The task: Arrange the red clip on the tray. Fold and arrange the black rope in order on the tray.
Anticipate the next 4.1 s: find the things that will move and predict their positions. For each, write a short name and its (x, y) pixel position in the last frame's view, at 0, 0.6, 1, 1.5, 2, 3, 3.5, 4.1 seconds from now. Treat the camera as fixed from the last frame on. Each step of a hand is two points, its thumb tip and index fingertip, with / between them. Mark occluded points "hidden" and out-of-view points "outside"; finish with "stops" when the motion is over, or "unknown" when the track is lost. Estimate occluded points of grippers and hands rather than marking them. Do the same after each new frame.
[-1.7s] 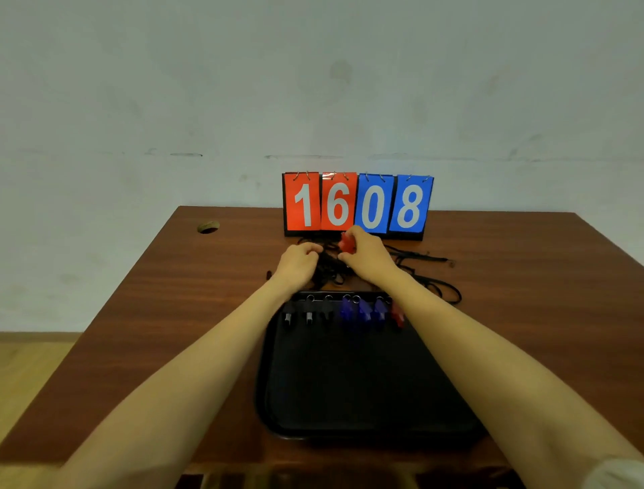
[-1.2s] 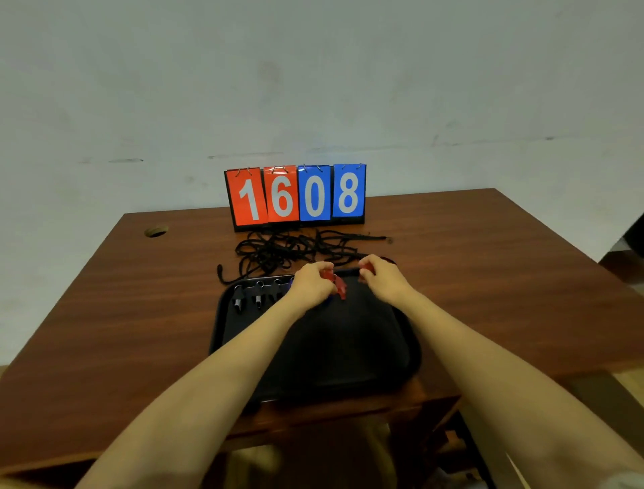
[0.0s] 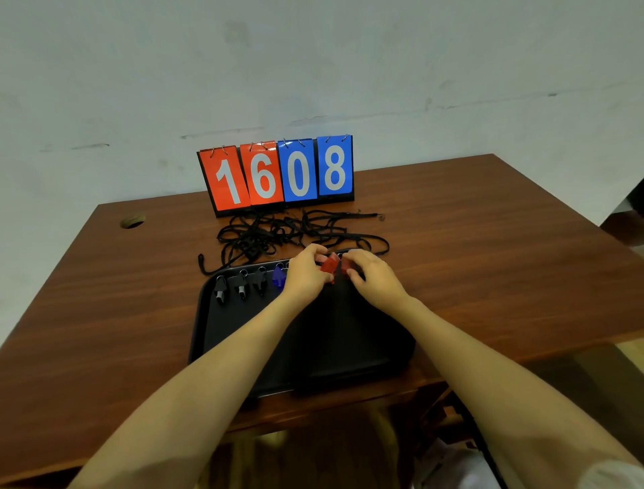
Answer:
red whistle-shaped clip: (346, 265) (360, 269) (368, 262) (361, 263) stops
red whistle-shaped clip: (330, 264) (336, 264) (339, 263) (344, 263) (344, 268) stops
black rope: (338, 216) (338, 216) (338, 216) (338, 216) (338, 216) (341, 199) (326, 84) (308, 110)
left hand: (330, 276)/(326, 250) (347, 273)/(354, 255) (345, 274)/(349, 257) (346, 280)/(349, 260) (330, 267)/(333, 250) (332, 209)/(323, 188) (310, 108)/(313, 118) (227, 114)/(234, 121)
right hand: (349, 269)/(344, 253) (370, 273)/(366, 266) (374, 265)/(378, 268) (361, 263)/(370, 264) (362, 252)/(367, 250) (360, 187)/(358, 189) (357, 50)/(347, 54) (398, 103)/(392, 106)

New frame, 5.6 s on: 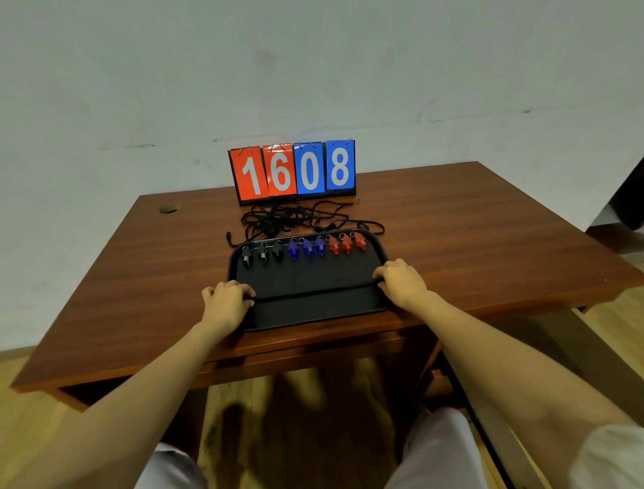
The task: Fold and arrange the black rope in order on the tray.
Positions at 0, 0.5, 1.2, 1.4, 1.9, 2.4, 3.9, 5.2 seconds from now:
black rope: (347, 221) (347, 221) (347, 221) (347, 221) (340, 203) (317, 146) (307, 253) (316, 290)
left hand: (248, 296)/(253, 293) (247, 297)/(252, 289) (323, 209)/(322, 211) (328, 209)/(326, 205) (327, 206)/(325, 197) (314, 106)/(319, 120) (219, 265)/(228, 267) (249, 297)/(249, 295)
right hand: (382, 278)/(375, 272) (384, 278)/(379, 270) (356, 207)/(353, 202) (353, 208)/(347, 198) (354, 192)/(355, 194) (334, 84)/(331, 89) (390, 238)/(386, 244) (389, 278)/(381, 275)

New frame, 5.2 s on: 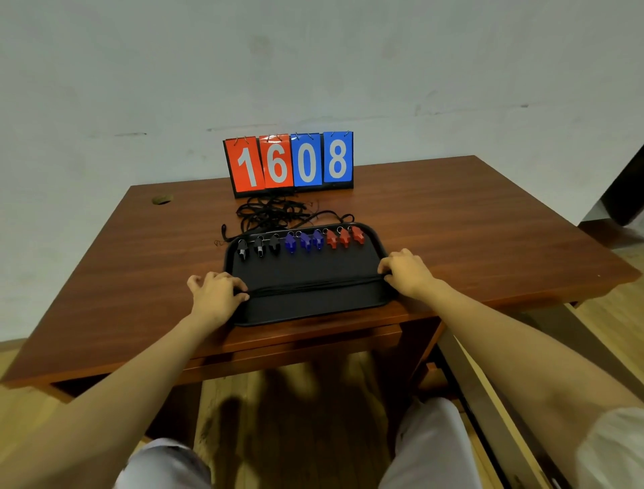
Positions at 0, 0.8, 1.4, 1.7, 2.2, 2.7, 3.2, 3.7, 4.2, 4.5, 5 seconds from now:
black rope: hidden hidden (305, 213) (296, 195) (291, 102) (294, 101) (310, 251) (317, 282) (321, 284) (318, 283) (310, 285)
left hand: (246, 291)/(245, 289) (297, 211)/(299, 213) (298, 206)/(295, 208) (289, 184)/(290, 188) (256, 132)/(261, 142) (223, 102)/(228, 104) (237, 252)/(237, 253) (246, 285)/(246, 285) (251, 293)/(250, 291) (254, 298)/(255, 292) (291, 246)/(290, 247)
right hand: (387, 273)/(379, 269) (343, 206)/(342, 202) (323, 208)/(320, 212) (296, 187)/(298, 189) (335, 62)/(334, 73) (361, 89)/(357, 96) (389, 239)/(383, 248) (397, 265)/(395, 272) (398, 271)/(395, 273) (385, 276)/(382, 268) (340, 239)/(339, 233)

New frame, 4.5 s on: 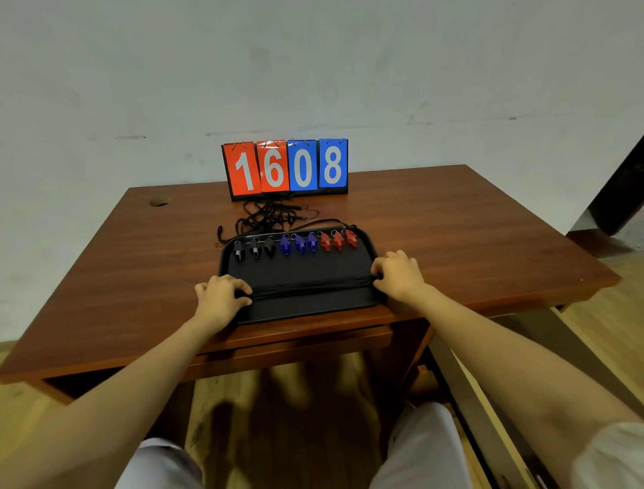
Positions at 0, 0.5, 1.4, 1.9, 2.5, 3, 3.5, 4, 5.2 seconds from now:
black rope: hidden hidden (291, 209) (286, 136) (277, 77) (283, 205) (305, 275) (307, 283) (300, 284)
left hand: (249, 297)/(250, 291) (285, 247)/(285, 248) (289, 207)/(287, 205) (262, 145)/(262, 153) (193, 90)/(205, 86) (197, 219)/(202, 222) (218, 276)/(220, 277) (225, 284)/(226, 285) (274, 207)/(275, 206)
right hand: (377, 277)/(374, 270) (333, 240)/(332, 235) (294, 205)/(296, 206) (316, 111)/(318, 119) (362, 52)/(351, 51) (373, 183)/(368, 191) (391, 258)/(392, 262) (391, 270)/(392, 271) (309, 205)/(304, 200)

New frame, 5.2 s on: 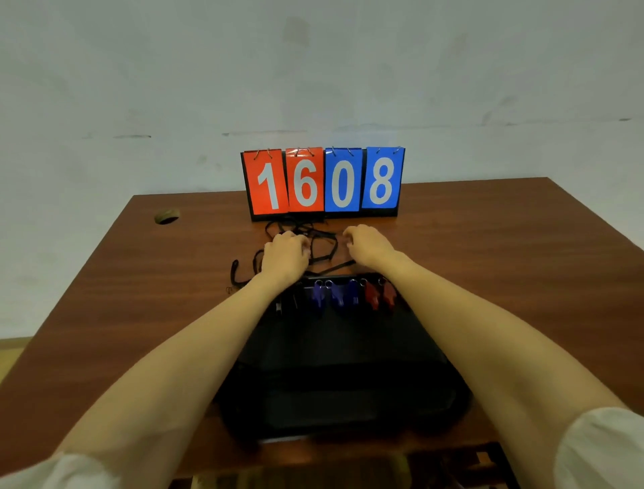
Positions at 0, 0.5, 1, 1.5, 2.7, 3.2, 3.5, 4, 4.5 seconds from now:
black rope: hidden (324, 235) (332, 206) (351, 112) (315, 171) (316, 172) (320, 169) (324, 175) (340, 183)
black rope: hidden hidden hidden (295, 226) (279, 220) (279, 237) (277, 237) (260, 228) (246, 219)
left hand: (305, 246)/(306, 241) (311, 243)/(314, 234) (333, 208)/(333, 198) (307, 149)/(305, 155) (304, 150)/(304, 156) (283, 212)/(280, 220) (286, 206)/(281, 220) (261, 199)/(262, 209) (221, 196)/(234, 203)
right hand: (351, 242)/(344, 232) (335, 230)/(336, 231) (334, 197)/(330, 201) (441, 24)/(429, 33) (314, 169)/(324, 182) (362, 138)/(350, 153) (373, 137)/(361, 152) (395, 160)/(388, 175) (395, 179)/(395, 197)

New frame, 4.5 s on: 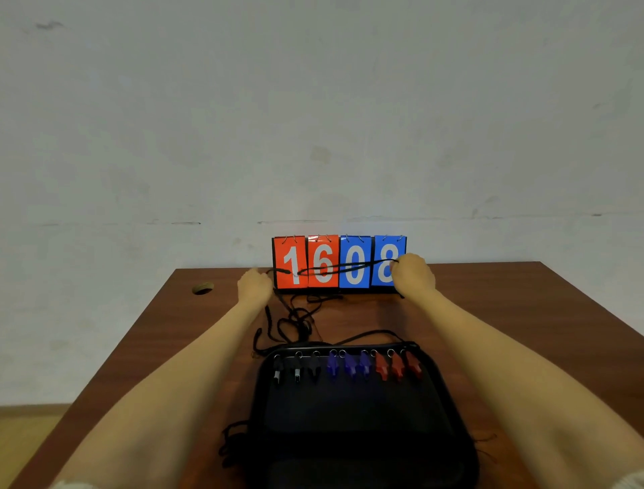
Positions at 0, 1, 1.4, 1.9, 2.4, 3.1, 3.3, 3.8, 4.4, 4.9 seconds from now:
black rope: (352, 265) (384, 248) (360, 279) (346, 265) (345, 301) (362, 431) (363, 443) (363, 445) (362, 443) (364, 432)
black rope: (275, 292) (306, 307) (307, 321) stops
left hand: (258, 273)/(267, 278) (295, 289)/(300, 290) (367, 291)/(347, 265) (330, 262)/(333, 262) (268, 310)/(274, 323) (251, 424)/(255, 432) (251, 430)/(255, 431) (256, 438)/(259, 425) (290, 459)/(292, 424) (352, 359)/(350, 356)
right hand: (396, 263)/(398, 277) (401, 229)/(396, 240) (377, 253)/(377, 266) (373, 268)/(383, 273) (454, 280)/(443, 281) (495, 419)/(486, 419) (491, 436)/(484, 445) (483, 446)/(478, 441) (437, 453)/(431, 426) (418, 344)/(421, 339)

